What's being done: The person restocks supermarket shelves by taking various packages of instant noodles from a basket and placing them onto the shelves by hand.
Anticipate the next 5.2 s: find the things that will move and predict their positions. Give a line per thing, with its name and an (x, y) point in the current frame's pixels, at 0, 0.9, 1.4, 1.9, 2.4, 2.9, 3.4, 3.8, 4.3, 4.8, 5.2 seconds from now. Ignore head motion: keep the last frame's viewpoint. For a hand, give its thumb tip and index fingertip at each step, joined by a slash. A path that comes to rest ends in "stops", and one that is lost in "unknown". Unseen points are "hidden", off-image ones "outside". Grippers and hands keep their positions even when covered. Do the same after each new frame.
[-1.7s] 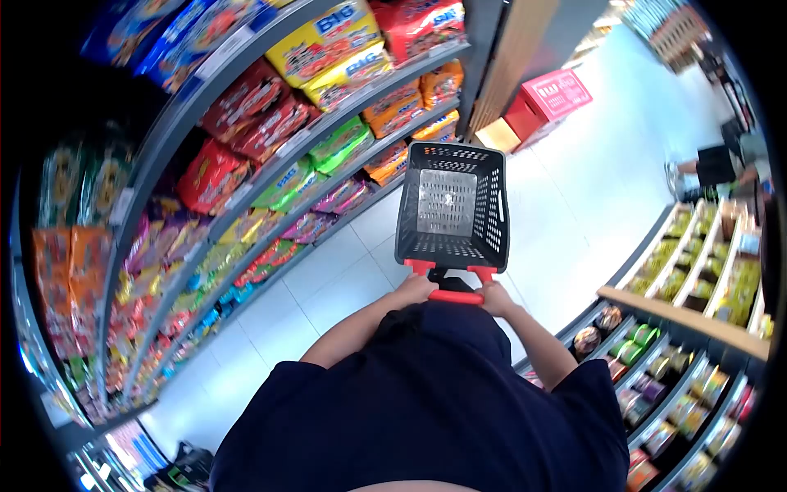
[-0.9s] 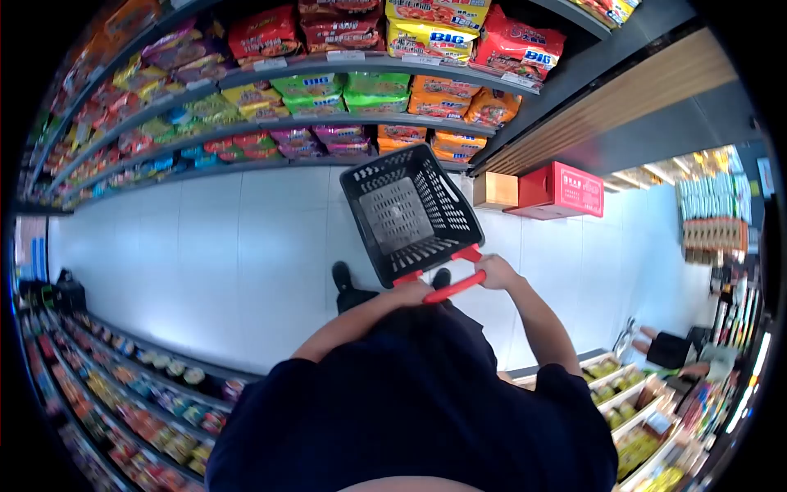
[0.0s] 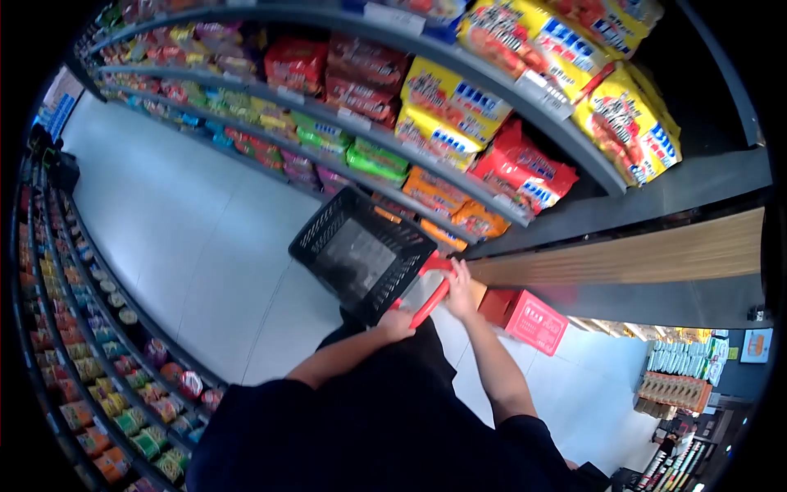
black shopping basket with red handle: (363, 255) (351, 233) (341, 232) (348, 217) stops
yellow BIG noodle multipack: (609, 18) outside outside (618, 25) (674, 72) (667, 67) (681, 84) (687, 83) (675, 68) (670, 74) (669, 67)
left hand: (413, 329)/(411, 319) (393, 291)/(393, 284) (390, 289)/(386, 282) (413, 214)/(418, 189) (661, 66)/(640, 28) (653, 54)/(631, 18) (662, 79)/(652, 35) (661, 87)/(643, 29) (653, 67)/(639, 16) (647, 70)/(634, 17) (647, 52)/(635, 24)
right hand: (447, 291)/(443, 272) (610, 38)/(634, 35) (608, 2)/(635, 11) (675, 46)/(680, 52) (704, 97)/(709, 105) (702, 97)/(704, 102) (699, 113)/(722, 133) (693, 112)/(713, 115) (710, 102)/(717, 89) (713, 118)/(716, 105) (713, 100)/(723, 112)

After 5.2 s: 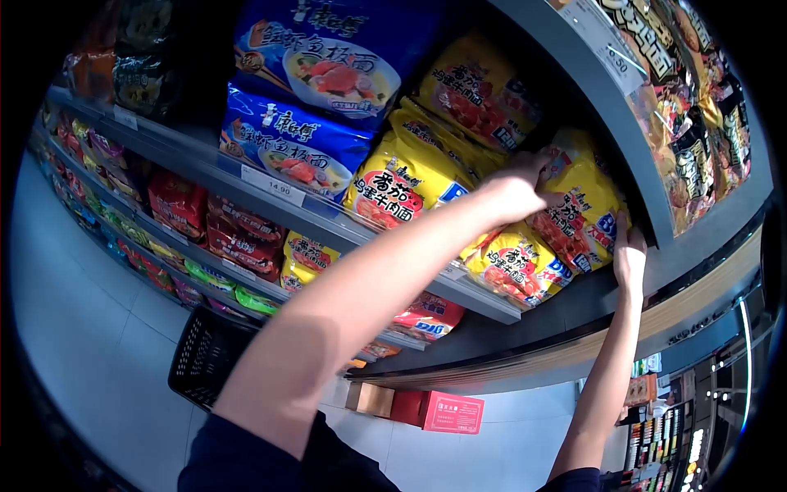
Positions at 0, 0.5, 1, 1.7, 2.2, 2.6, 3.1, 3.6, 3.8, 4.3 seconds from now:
yellow BIG noodle multipack: (480, 96) (493, 111) (514, 115) (510, 118) (529, 126) (527, 120) (509, 106) (487, 100) (483, 104) (497, 117)
left hand: (556, 195)/(546, 156) (505, 84)/(516, 73) (477, 102)/(492, 89) (439, 127)/(462, 111) (478, 57)/(509, 37) (467, 81)/(496, 40) (434, 183)/(430, 152) (431, 186)/(423, 157) (431, 184)/(423, 156) (435, 184)/(436, 150)
right hand: (622, 213)/(630, 212) (545, 218)/(561, 190) (542, 154)/(564, 129) (538, 191)/(555, 163) (582, 155)/(588, 144) (575, 153)/(582, 142) (490, 137)/(513, 95) (523, 70)/(536, 56) (523, 70)/(533, 56) (532, 106)/(536, 86)

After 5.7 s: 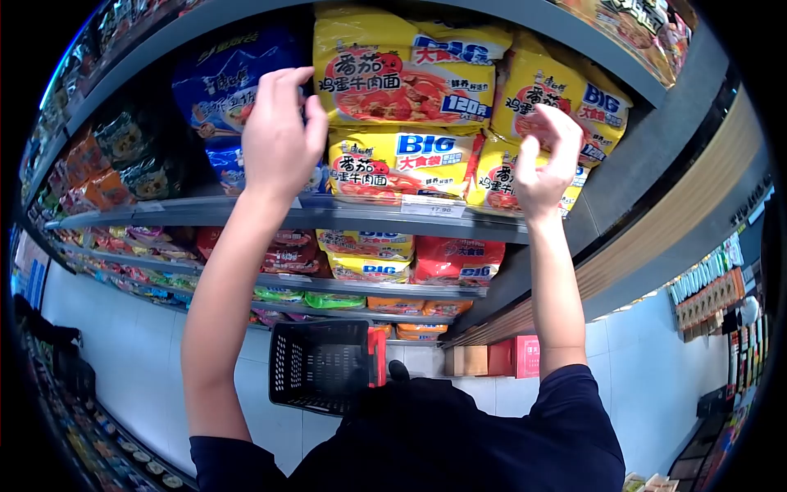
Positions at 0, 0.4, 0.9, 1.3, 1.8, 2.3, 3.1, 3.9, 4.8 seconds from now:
black shopping basket with red handle: (322, 365) (322, 365) (322, 365) (322, 365) (322, 365) (322, 365) (322, 365) (263, 366) (249, 356)
yellow BIG noodle multipack: (408, 71) (409, 71) (421, 98) (319, 318) (266, 401) (288, 364) (268, 360) stops
blue noodle multipack: (234, 89) (234, 89) (234, 89) (234, 89) (234, 89) (234, 89) (234, 89) (234, 89) (229, 183)
left hand: (312, 97)/(304, 68) (361, 117)/(320, 68) (349, 186)/(286, 136) (317, 347)/(301, 318) (281, 434)/(295, 420) (315, 383)/(327, 386) (344, 365)/(349, 363) (307, 388)/(300, 385) (134, 210)/(168, 174)
right hand: (533, 134)/(545, 104) (477, 121)/(504, 84) (452, 178)/(493, 138) (424, 399)/(419, 292) (311, 377)/(313, 363) (318, 349)/(317, 343) (348, 352)/(347, 351) (258, 135)/(274, 94) (230, 246)/(210, 207)

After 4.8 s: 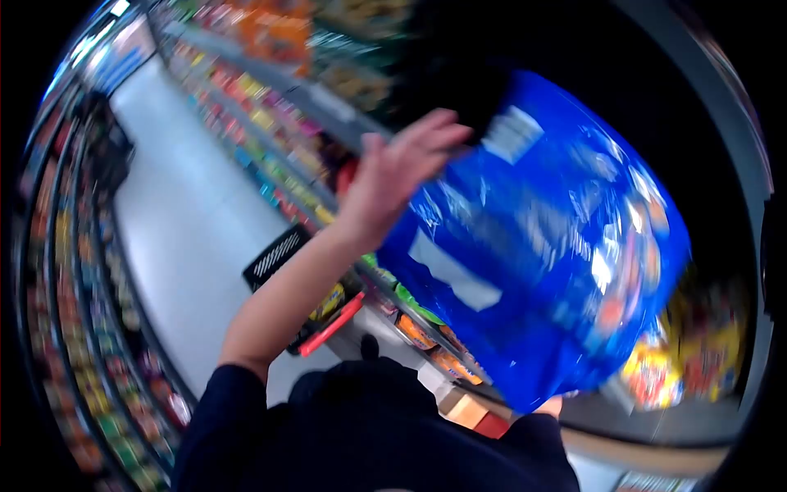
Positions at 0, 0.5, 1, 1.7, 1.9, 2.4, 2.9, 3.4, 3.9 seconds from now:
blue noodle multipack: (541, 240) (287, 258) (286, 282) (303, 274) stops
dark green noodle multipack: (363, 15) (363, 15) (363, 15) (363, 15) (363, 15) (363, 15) outside (288, 84) (272, 273)
left hand: (375, 135)/(449, 123) (256, 255)/(279, 245) (274, 294)/(283, 294) (298, 288)/(306, 292) (303, 291)/(308, 294) (303, 298)/(315, 299) (322, 299)/(328, 290) (186, 112)/(223, 97) (241, 275)/(253, 272)
right hand: (464, 285)/(505, 249) (307, 308)/(278, 291) (292, 270)/(297, 264) (322, 280)/(321, 274) (320, 299)/(319, 299) (300, 211)/(290, 199) outside (313, 125)/(326, 92) (273, 245)/(286, 243)

